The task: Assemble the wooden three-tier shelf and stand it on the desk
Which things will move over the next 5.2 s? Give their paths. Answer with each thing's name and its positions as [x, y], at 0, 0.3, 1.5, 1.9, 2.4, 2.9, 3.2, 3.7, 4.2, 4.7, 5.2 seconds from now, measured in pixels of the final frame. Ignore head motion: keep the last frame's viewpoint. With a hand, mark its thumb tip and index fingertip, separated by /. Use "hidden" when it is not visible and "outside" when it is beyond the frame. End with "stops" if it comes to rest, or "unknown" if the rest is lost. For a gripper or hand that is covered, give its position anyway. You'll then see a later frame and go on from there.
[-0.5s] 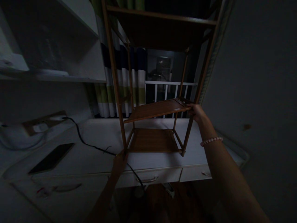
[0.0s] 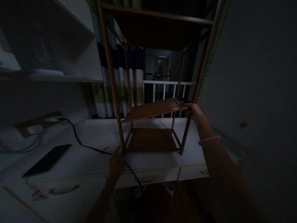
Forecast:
wooden shelf board: [155, 110] [155, 110] [153, 102] [154, 102] [153, 101] [152, 100] stops
right hand: [184, 105]/[188, 105] [184, 104]/[187, 105] [184, 151]/[184, 147] [181, 152]/[180, 153] [182, 152]/[180, 151] [181, 152]/[180, 150] [181, 151]/[181, 147] [181, 151]/[183, 145] stops

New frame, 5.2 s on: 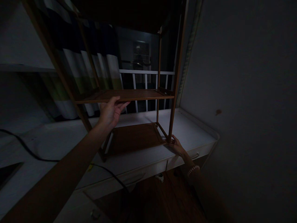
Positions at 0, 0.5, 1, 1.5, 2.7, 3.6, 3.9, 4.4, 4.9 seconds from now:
right hand: [166, 145]/[168, 137] [167, 144]/[168, 137] [167, 145]/[168, 137] [167, 145]/[169, 137] [166, 150]/[167, 149] [165, 143]/[164, 144] stops

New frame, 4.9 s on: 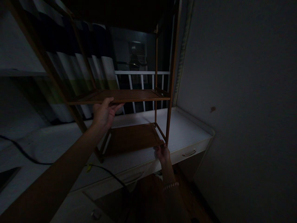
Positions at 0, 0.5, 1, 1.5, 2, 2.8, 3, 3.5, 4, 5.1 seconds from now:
wooden shelf frame: [122, 76] [122, 76] [121, 76] [122, 75] [121, 75] [122, 75] [124, 76] [118, 76] [123, 77] [136, 80]
wooden shelf board: [122, 96] [122, 96] [122, 96] [122, 96] [121, 96] [123, 96] [124, 96] [121, 96] [126, 96] [140, 94]
left hand: [114, 99]/[109, 96] [113, 99]/[109, 97] [114, 99]/[108, 96] [114, 99]/[108, 97] [115, 99]/[109, 97] [116, 99]/[113, 98] [119, 99]/[116, 98] [117, 99]/[116, 97] [75, 126]/[68, 113] [122, 128]/[111, 108]
right hand: [162, 141]/[161, 143] [163, 144]/[162, 143] [163, 146]/[162, 147] [166, 144]/[165, 144] [167, 143]/[165, 141] [166, 143]/[165, 141] [167, 142]/[166, 138] [129, 103]/[121, 92] [125, 101]/[118, 99] [137, 102]/[128, 98]

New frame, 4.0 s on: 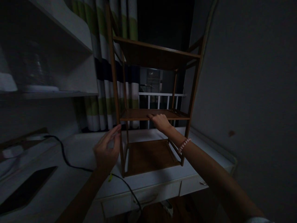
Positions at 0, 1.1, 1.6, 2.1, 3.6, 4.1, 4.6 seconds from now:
wooden shelf frame: [154, 100] [165, 104] [164, 104] [164, 103] [163, 108] stops
wooden shelf board: [154, 115] [165, 114] [165, 112] [165, 113] [164, 113] [163, 113] [167, 112]
left hand: [123, 135]/[120, 125] [152, 141]/[146, 124] [133, 114]/[130, 108] [139, 161]/[133, 154] unknown
right hand: [154, 118]/[148, 116] [163, 120]/[155, 116] [163, 118]/[155, 112] [163, 119]/[154, 114] [164, 121]/[155, 118] stops

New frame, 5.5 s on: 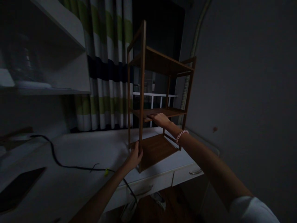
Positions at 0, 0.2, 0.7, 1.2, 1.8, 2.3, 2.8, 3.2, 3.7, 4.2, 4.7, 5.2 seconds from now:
wooden shelf frame: [156, 103] [154, 103] [150, 103] stops
wooden shelf board: [157, 113] [155, 113] [151, 114] [150, 113] [151, 113] stops
left hand: [143, 150]/[141, 142] [137, 149]/[136, 142] [122, 141]/[114, 127] [128, 119]/[119, 105] [129, 117]/[125, 115] [128, 115]/[124, 112] [128, 117]/[126, 114] [128, 117]/[125, 116] [124, 115]/[123, 115] stops
right hand: [153, 118]/[147, 116] [148, 117]/[142, 115] [136, 117]/[133, 117] [131, 116]/[130, 112] [130, 116]/[130, 112] [138, 116]/[134, 115] [139, 114]/[134, 112] [138, 112]/[135, 111] [137, 110]/[135, 108] stops

